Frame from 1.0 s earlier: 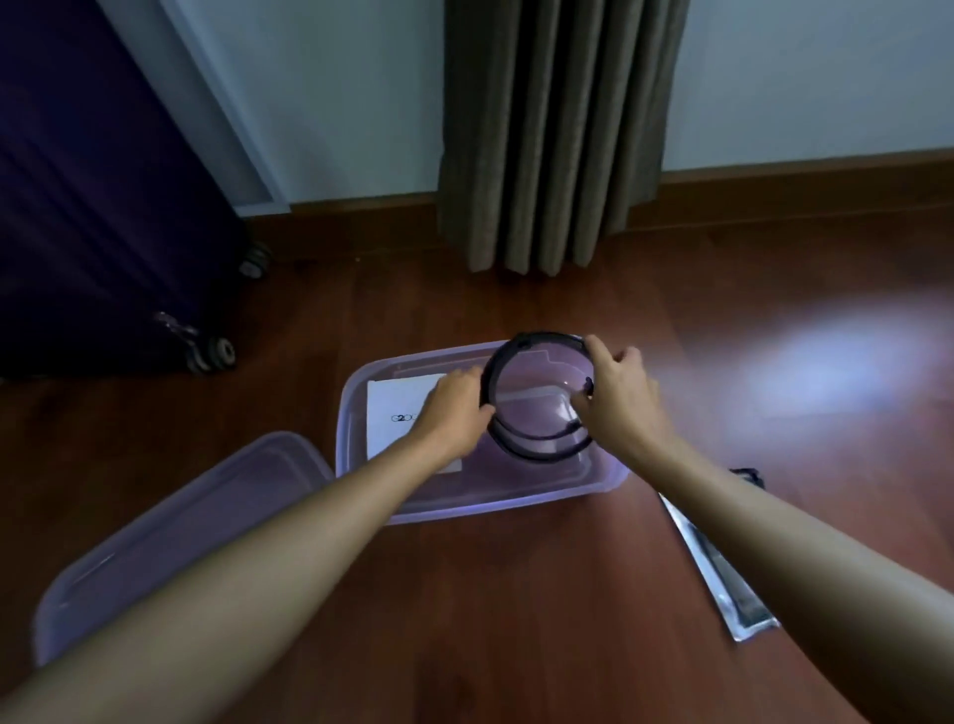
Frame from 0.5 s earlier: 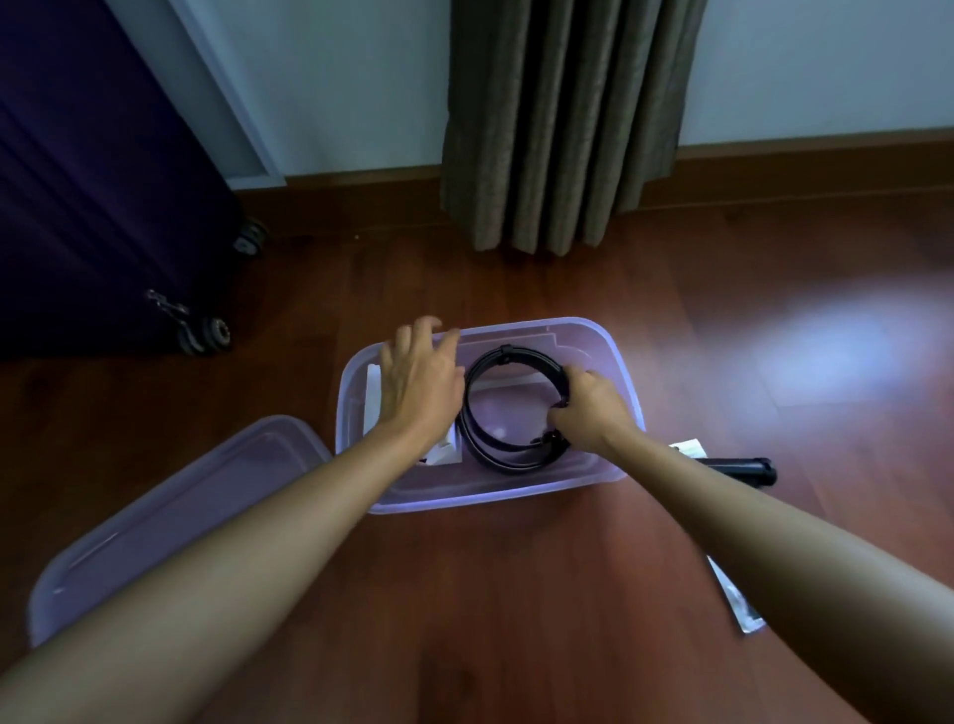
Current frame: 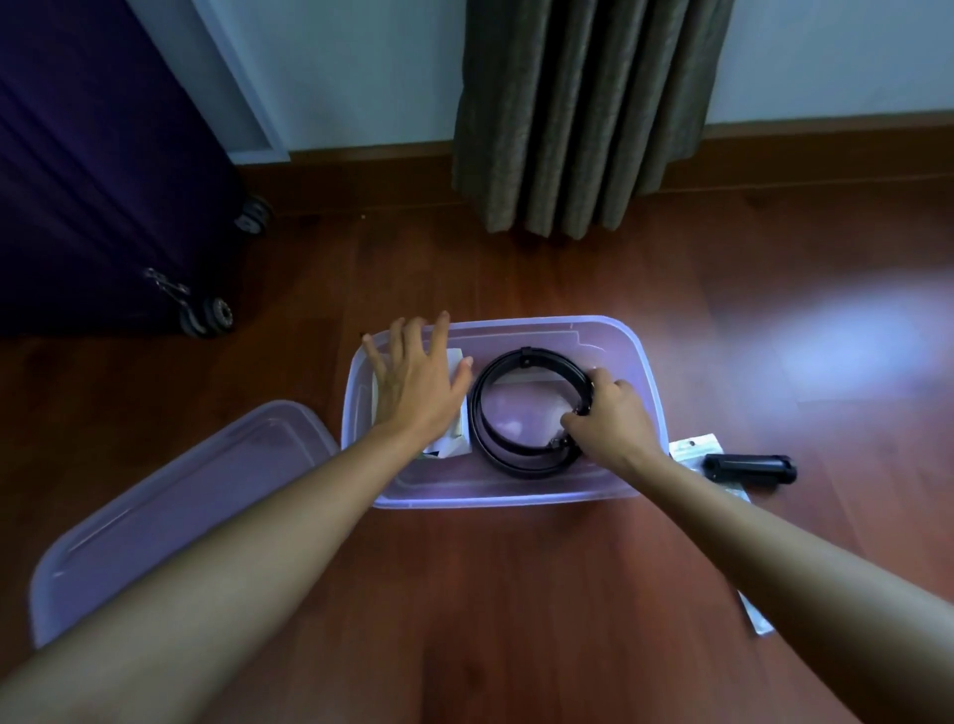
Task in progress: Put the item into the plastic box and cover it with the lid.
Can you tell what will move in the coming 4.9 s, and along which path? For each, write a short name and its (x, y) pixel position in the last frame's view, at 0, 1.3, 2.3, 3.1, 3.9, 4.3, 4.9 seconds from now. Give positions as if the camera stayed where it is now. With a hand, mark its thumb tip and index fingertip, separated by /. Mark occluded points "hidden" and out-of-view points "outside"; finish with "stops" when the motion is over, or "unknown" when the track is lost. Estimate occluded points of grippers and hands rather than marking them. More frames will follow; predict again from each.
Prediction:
small black stapler: (750, 469) (764, 478) (734, 376) (530, 400) (524, 411) stops
silver plastic packet with dark item: (724, 534) (724, 534) (724, 534) (724, 534) (731, 547) (703, 399) (617, 433)
left hand: (465, 355)/(439, 311) (714, 401)/(719, 365) (533, 335)/(528, 297) (399, 366)/(354, 332) (417, 378)/(364, 332) (420, 379)/(367, 332) (412, 372)/(370, 328)
right hand: (573, 415)/(582, 388) (767, 491)/(763, 455) (721, 390)/(743, 396) (520, 411)/(555, 400) (691, 484)/(731, 487) (704, 339)/(716, 331) (621, 397)/(626, 398)

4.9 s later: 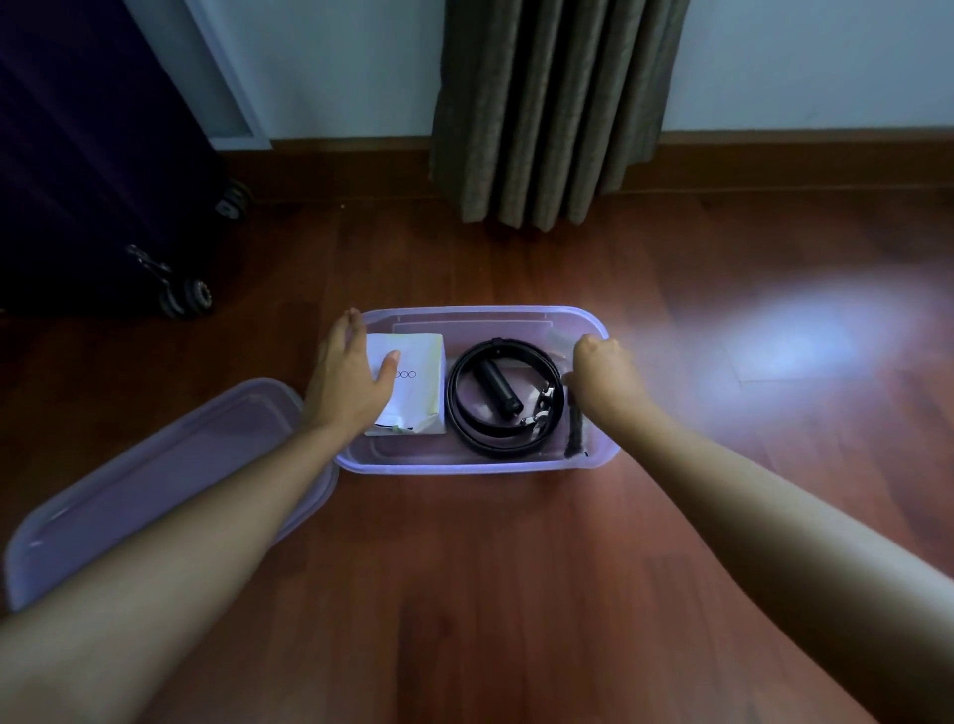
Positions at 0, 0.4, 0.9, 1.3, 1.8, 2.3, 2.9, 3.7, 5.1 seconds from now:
coiled black belt: (504, 397) (504, 397) (504, 397) (504, 397) (504, 397) (504, 397) (504, 397) (439, 319) (369, 137)
silver plastic packet with dark item: (578, 403) (577, 398) (563, 391) (563, 391) (563, 391) hidden hidden hidden hidden
translucent purple lid: (168, 490) (168, 490) (168, 490) (178, 514) (227, 323) (481, 386) (476, 386) (407, 301) (334, 117)
translucent purple plastic box: (477, 391) (477, 391) (477, 391) (477, 391) (477, 391) (477, 391) (477, 391) (411, 318) (336, 134)
left hand: (391, 349)/(351, 308) (393, 349)/(352, 309) (192, 401)/(137, 378) (91, 536)/(32, 572) (59, 308)/(68, 306) (355, 353)/(332, 317) (350, 355)/(324, 321) (349, 368)/(287, 298) (366, 230)/(315, 195)
right hand: (584, 374)/(588, 374) (595, 374)/(582, 370) (320, 383)/(312, 348) (245, 448)/(284, 386) (349, 281)/(395, 228) (573, 372)/(612, 365) (564, 373)/(607, 342) (477, 371)/(532, 286) (479, 227)/(513, 218)

